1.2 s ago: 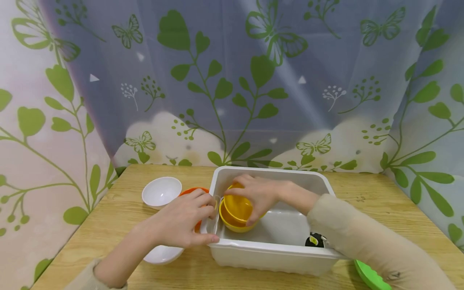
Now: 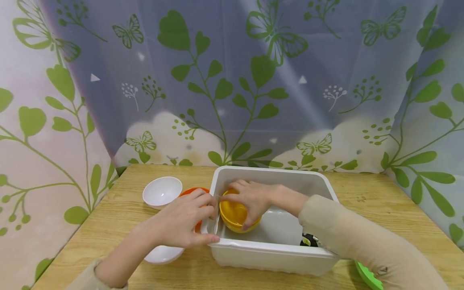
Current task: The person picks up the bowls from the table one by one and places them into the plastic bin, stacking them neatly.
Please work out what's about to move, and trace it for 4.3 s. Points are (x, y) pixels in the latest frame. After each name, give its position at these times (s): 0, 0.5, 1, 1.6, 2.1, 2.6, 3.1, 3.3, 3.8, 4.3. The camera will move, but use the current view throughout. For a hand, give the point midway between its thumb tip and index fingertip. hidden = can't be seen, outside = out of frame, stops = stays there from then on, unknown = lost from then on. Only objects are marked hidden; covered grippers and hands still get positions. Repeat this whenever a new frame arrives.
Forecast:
right hand: (231, 210) (231, 209) (232, 207) (241, 194) (256, 182) (277, 177) (305, 173) (317, 173) (341, 191) (344, 221)

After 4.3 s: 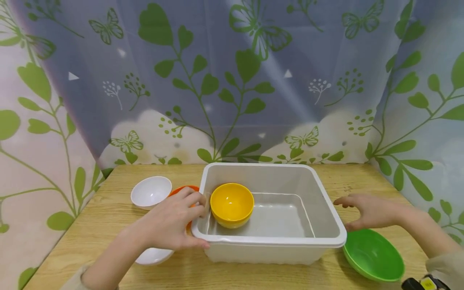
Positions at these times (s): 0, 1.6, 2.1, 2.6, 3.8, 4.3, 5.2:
green bowl: (373, 255) (372, 253) (371, 252) (372, 253) (369, 230) (379, 209) (369, 178)
right hand: (331, 212) (337, 234) (338, 235) (341, 236) (344, 222) (351, 201) (343, 173)

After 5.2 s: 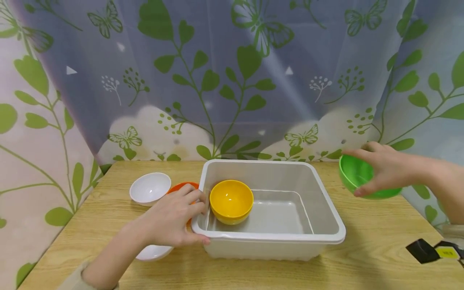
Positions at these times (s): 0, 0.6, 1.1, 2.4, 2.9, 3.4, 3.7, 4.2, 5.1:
green bowl: (370, 176) (350, 166) (333, 162) (287, 162) (275, 166) (270, 169) (265, 171) (262, 174) (250, 182)
right hand: (343, 171) (325, 162) (310, 160) (271, 163) (261, 168) (258, 172) (254, 175) (252, 177) (242, 187)

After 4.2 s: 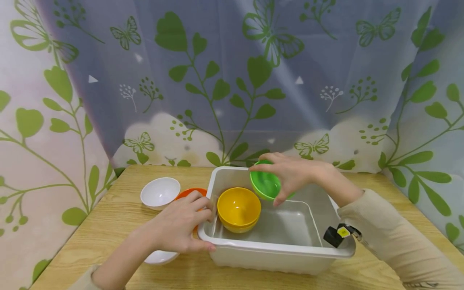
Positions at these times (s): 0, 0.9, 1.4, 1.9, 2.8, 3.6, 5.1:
green bowl: (270, 181) (258, 189) (250, 196) (244, 200) (238, 204) stops
right hand: (260, 185) (249, 194) (243, 199) (236, 202) (231, 206) (230, 208) (238, 192)

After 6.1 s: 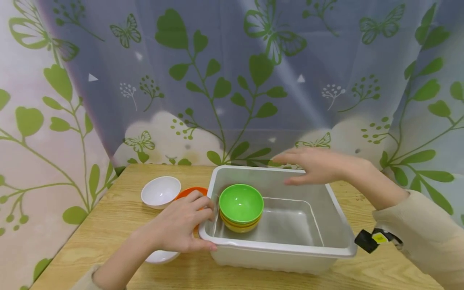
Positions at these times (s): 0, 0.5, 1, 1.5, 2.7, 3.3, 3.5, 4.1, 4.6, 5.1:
white bowl: (162, 251) (162, 251) (162, 251) (162, 251) (164, 238) (165, 237) (166, 238) (157, 228) (165, 188) (183, 170)
left hand: (214, 231) (215, 230) (214, 224) (188, 213) (180, 232) (181, 233) (181, 233) (171, 221) (176, 183) (191, 167)
right hand: (276, 171) (311, 185) (323, 206) (325, 214) (325, 216) (325, 216) (328, 216) stops

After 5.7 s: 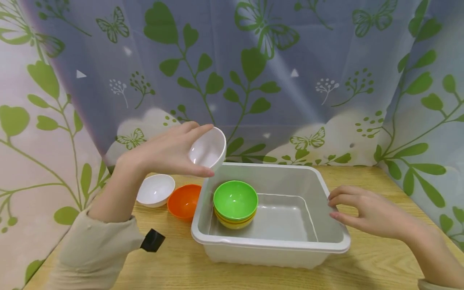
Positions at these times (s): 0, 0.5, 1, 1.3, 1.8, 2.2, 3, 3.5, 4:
white bowl: (206, 151) (233, 144) (252, 146) (263, 150) (273, 155) (277, 159) (283, 173) (290, 187) (296, 199)
left hand: (214, 149) (239, 143) (257, 146) (267, 152) (278, 158) (281, 162) (287, 175) (293, 188) (297, 201)

